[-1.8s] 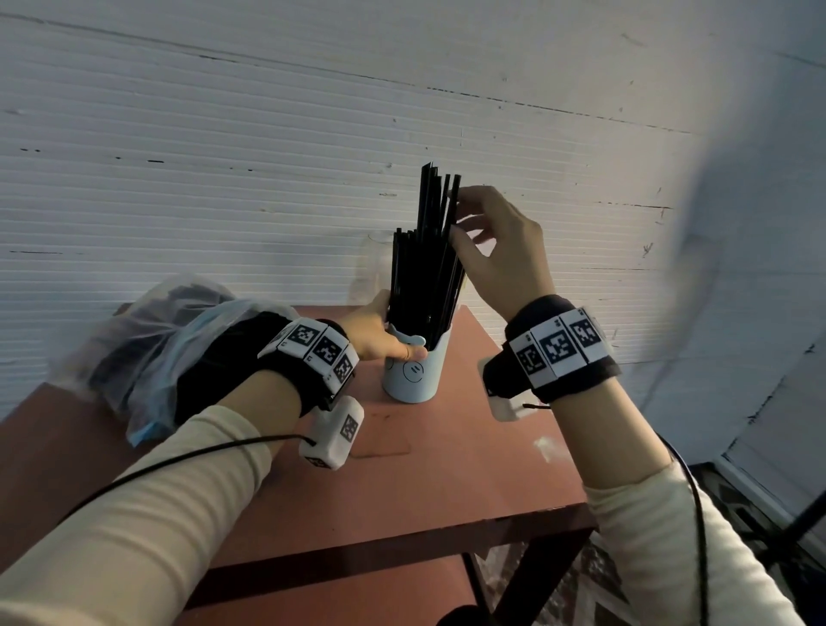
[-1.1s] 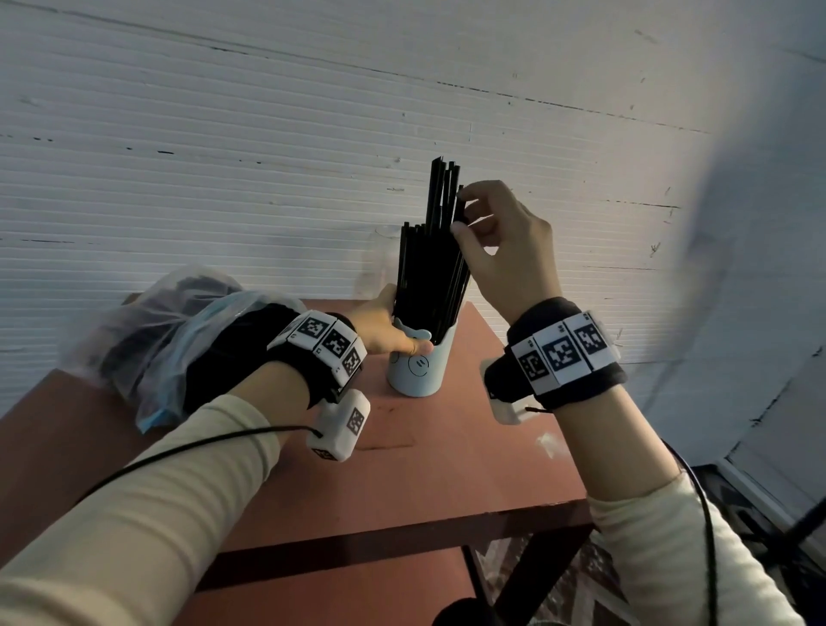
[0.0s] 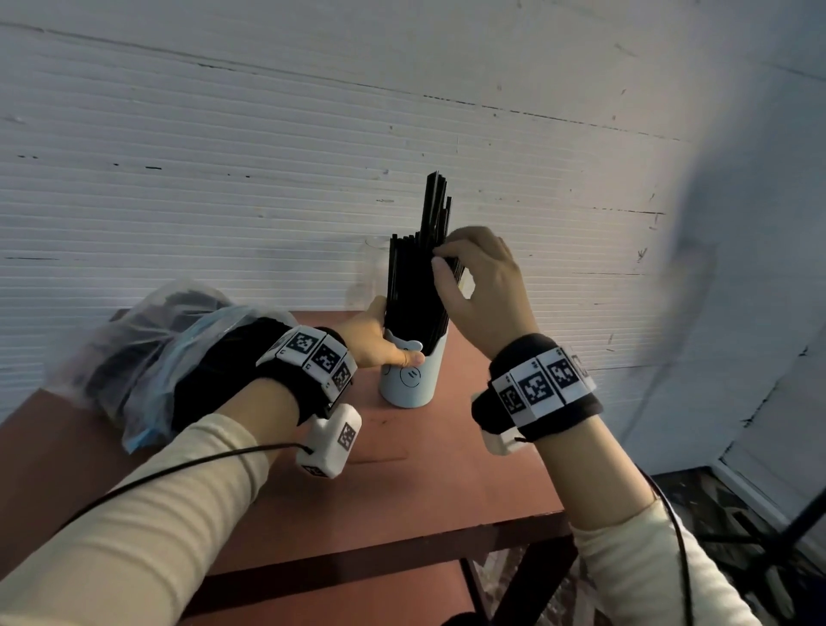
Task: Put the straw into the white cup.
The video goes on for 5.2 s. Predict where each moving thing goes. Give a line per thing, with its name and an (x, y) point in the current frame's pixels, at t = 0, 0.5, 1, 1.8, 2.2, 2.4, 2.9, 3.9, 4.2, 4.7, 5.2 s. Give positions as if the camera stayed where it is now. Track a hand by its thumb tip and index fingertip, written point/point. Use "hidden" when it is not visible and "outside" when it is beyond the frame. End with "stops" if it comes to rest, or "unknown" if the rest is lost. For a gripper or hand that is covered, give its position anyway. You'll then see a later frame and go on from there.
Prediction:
small bunch of black straws: (432, 250) (429, 250) (435, 249) (432, 250) (434, 271) stops
left hand: (420, 360)/(398, 310) (422, 362)/(402, 311) (417, 361)/(401, 312) (418, 359)/(402, 312) (418, 361)/(400, 313) (422, 363)/(401, 311) (430, 353)/(389, 305) (417, 332)/(391, 308) (413, 340)/(390, 309) (416, 343)/(393, 309) (408, 347)/(393, 318)
right hand: (440, 256)/(439, 243) (446, 254)/(440, 232) (453, 237)/(452, 217) (433, 215)/(432, 169) (451, 220)/(437, 204) (444, 225)/(434, 210) (445, 221)/(435, 212) (426, 273)/(420, 253) (439, 246)/(444, 208) (443, 244)/(431, 235) (448, 210)/(442, 176)

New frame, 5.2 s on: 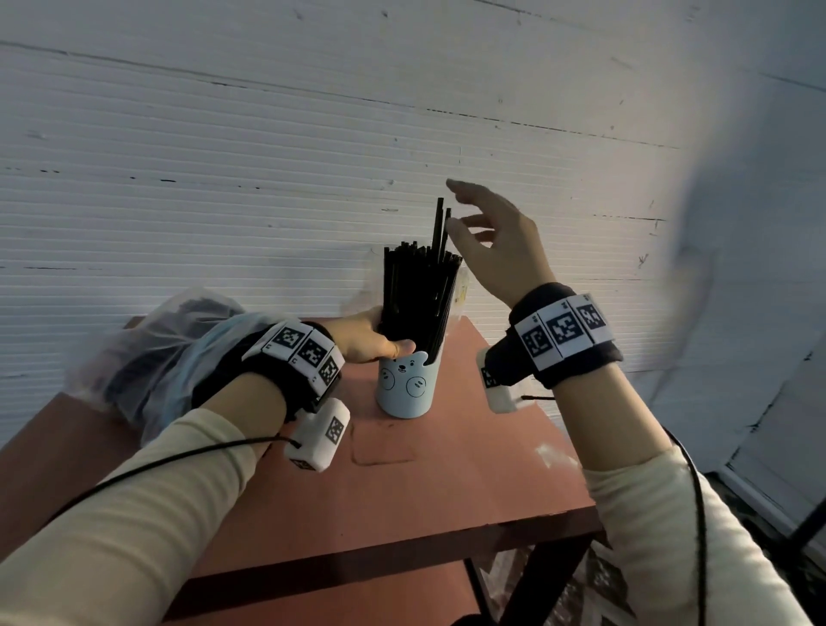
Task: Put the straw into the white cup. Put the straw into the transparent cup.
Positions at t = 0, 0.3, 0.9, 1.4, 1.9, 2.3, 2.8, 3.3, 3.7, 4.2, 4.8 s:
white bear cup with black straws: (407, 385) (407, 383) (407, 384) (407, 384) (408, 383) (409, 381) (410, 377) (409, 376) (409, 377) (410, 376) (358, 366)
small bunch of black straws: (435, 276) (433, 277) (433, 295) (431, 297) (431, 297) (431, 297) (431, 297) (431, 297) (431, 297) (431, 297) (376, 288)
plastic bag of black straws: (185, 365) (185, 365) (185, 365) (185, 365) (185, 365) (185, 365) (185, 365) (185, 365) (185, 365) (185, 365) (217, 382)
left hand: (413, 350)/(399, 323) (413, 349)/(400, 318) (417, 349)/(406, 321) (412, 347)/(406, 320) (413, 347)/(403, 320) (427, 341)/(400, 311) (431, 336)/(390, 312) (421, 340)/(402, 318) (420, 342)/(404, 321) (434, 351)/(400, 317) (242, 350)/(245, 318)
right hand: (452, 219)/(446, 186) (439, 228)/(440, 209) (443, 249)/(444, 253) (452, 252)/(439, 225) (437, 268)/(434, 242) (448, 281)/(448, 278) (441, 294)/(449, 294) (438, 287)/(439, 292) (436, 299)/(441, 312) (410, 350)/(433, 294) (354, 344)/(371, 314)

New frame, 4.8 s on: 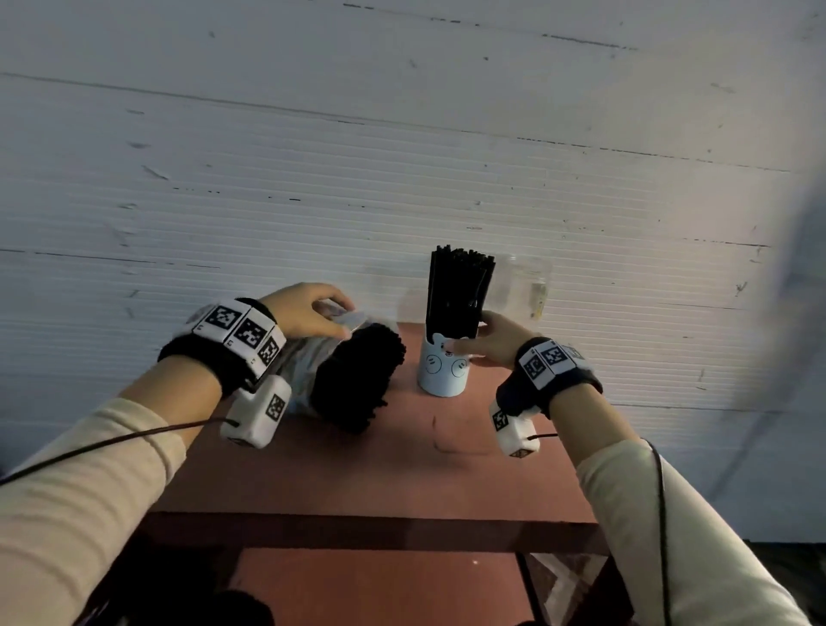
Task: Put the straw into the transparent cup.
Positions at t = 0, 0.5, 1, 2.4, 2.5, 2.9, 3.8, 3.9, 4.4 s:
white bear cup with black straws: (445, 365) (416, 321) (416, 313) stops
small bunch of black straws: (467, 297) (431, 265) stops
plastic bag of black straws: (328, 367) (338, 357) (351, 346) (348, 365) (344, 366) (336, 361) (323, 356) stops
transparent plastic cup: (497, 294) (497, 294) (497, 294) (466, 335) (466, 342) stops
left hand: (352, 341)/(356, 315) (348, 315)/(365, 299) (362, 303)/(373, 290) (350, 341)/(370, 331) (338, 357)/(361, 335) (306, 330)/(339, 317) (311, 304)/(341, 293) (316, 304)/(343, 294) (317, 308)/(342, 294)
right hand: (441, 346)/(455, 321) (410, 300)/(436, 289) (426, 290)/(460, 280) (477, 325)/(493, 310) (477, 329)/(492, 316) (470, 288)/(497, 251) (339, 337)/(323, 321) (338, 341)/(321, 324) (357, 328)/(336, 317)

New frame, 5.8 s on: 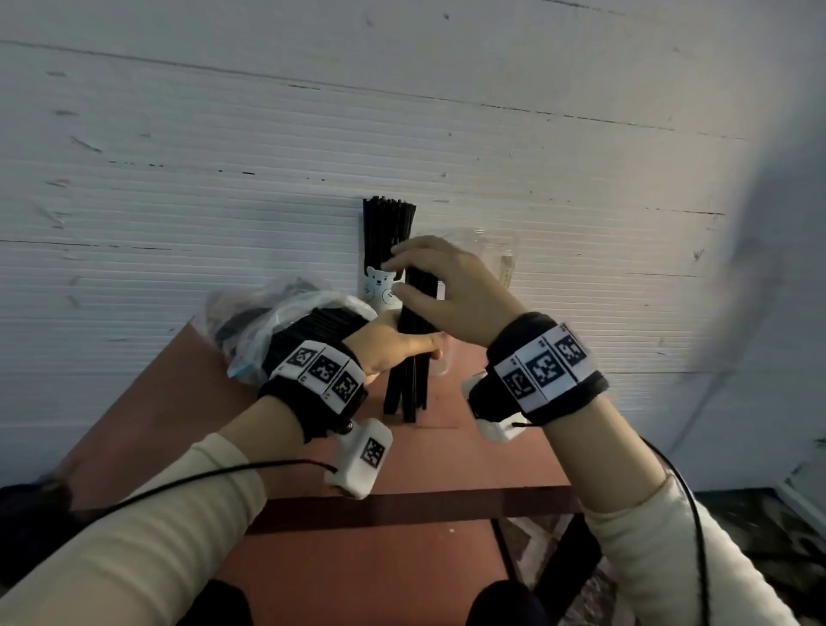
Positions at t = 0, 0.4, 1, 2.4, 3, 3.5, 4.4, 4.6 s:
bundle of black straws: (413, 341) (414, 333) (447, 308) (429, 294) stops
bundle of black straws: hidden hidden hidden hidden hidden (309, 323) (334, 313) (349, 308)
left hand: (448, 343)/(438, 345) (451, 346)/(441, 357) (487, 349)/(475, 335) (428, 304)/(386, 245) (296, 335)/(309, 305) (283, 295)/(305, 291) (288, 295)/(308, 284) (313, 321)/(312, 281)
right hand: (396, 282)/(385, 267) (399, 279)/(395, 248) (410, 313)/(415, 298) (445, 209)/(458, 183) (347, 351)/(338, 337) (295, 322)/(289, 308) (339, 323)/(319, 312) (366, 326)/(343, 315)

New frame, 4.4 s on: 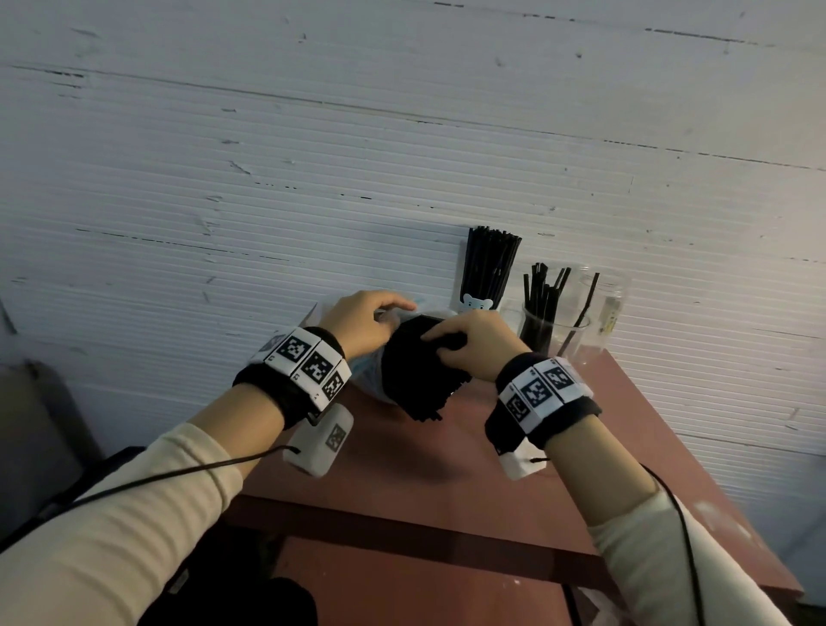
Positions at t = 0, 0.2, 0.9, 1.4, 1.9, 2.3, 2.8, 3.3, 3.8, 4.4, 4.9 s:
plastic bag of black straws: (399, 360) (401, 361) (385, 343) (385, 343) (385, 343) (385, 343) (385, 343) (385, 343) (385, 343) (391, 366) (395, 363)
bundle of black straws: (435, 338) (453, 336) (532, 341) (522, 368) (514, 363) (554, 364) (641, 242) (566, 325) (569, 334) stops
left hand: (398, 317)/(417, 308) (419, 345)/(420, 305) (567, 361)/(546, 371) (558, 375)/(534, 400) (546, 373)/(519, 405) (584, 403)/(560, 403) (585, 338)/(530, 275) (577, 342)/(546, 293) (555, 345)/(511, 277) (398, 345)/(421, 329) (387, 314)/(413, 311)
right hand: (443, 349)/(424, 336) (472, 356)/(449, 343) (561, 264)/(572, 201) (509, 299)/(509, 268) (503, 304)/(518, 256) (525, 342)/(535, 346) (615, 223)/(628, 225) (553, 278)/(569, 278) (558, 251)/(551, 232) (421, 346)/(418, 354) (397, 354)/(387, 331)

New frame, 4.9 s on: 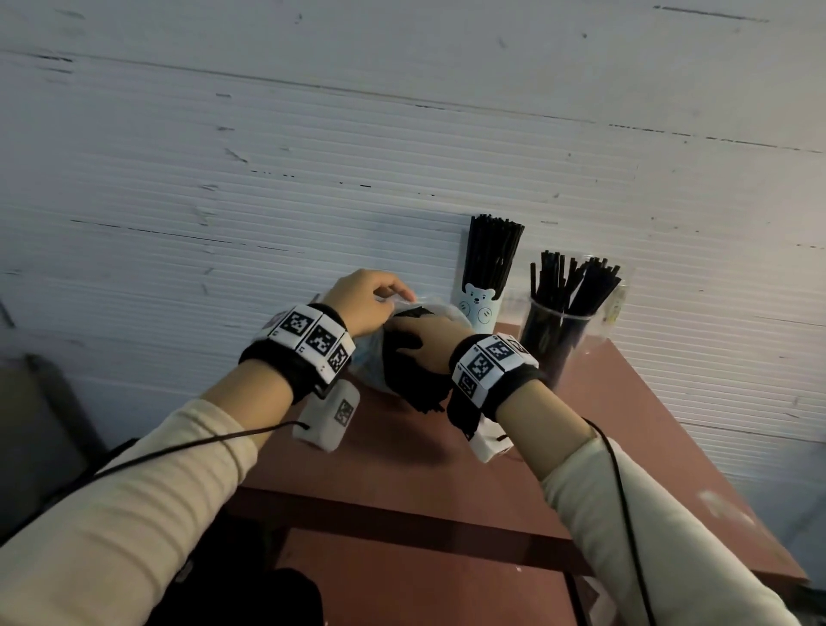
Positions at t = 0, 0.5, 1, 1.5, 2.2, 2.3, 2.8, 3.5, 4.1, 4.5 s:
bundle of black straws: (405, 337) (413, 329) (422, 329) (476, 336) (473, 330) (472, 329) (469, 323) (524, 303) (528, 362) (563, 356)
left hand: (389, 304)/(416, 301) (379, 304)/(411, 295) (390, 308)/(413, 297) (466, 370)/(478, 315) (491, 341)/(468, 348) (487, 338)/(467, 345) (481, 327)/(467, 338) (575, 315)/(552, 326) (566, 379)/(548, 386) (583, 405)/(584, 397)
right hand: (399, 345)/(389, 321) (405, 334)/(385, 322) (412, 333)/(395, 325) (483, 349)/(462, 342) (505, 385)/(518, 390) (480, 389)/(479, 387) (498, 380)/(481, 380) (583, 242)/(558, 182) (525, 317)/(524, 284) (527, 367)/(531, 339)

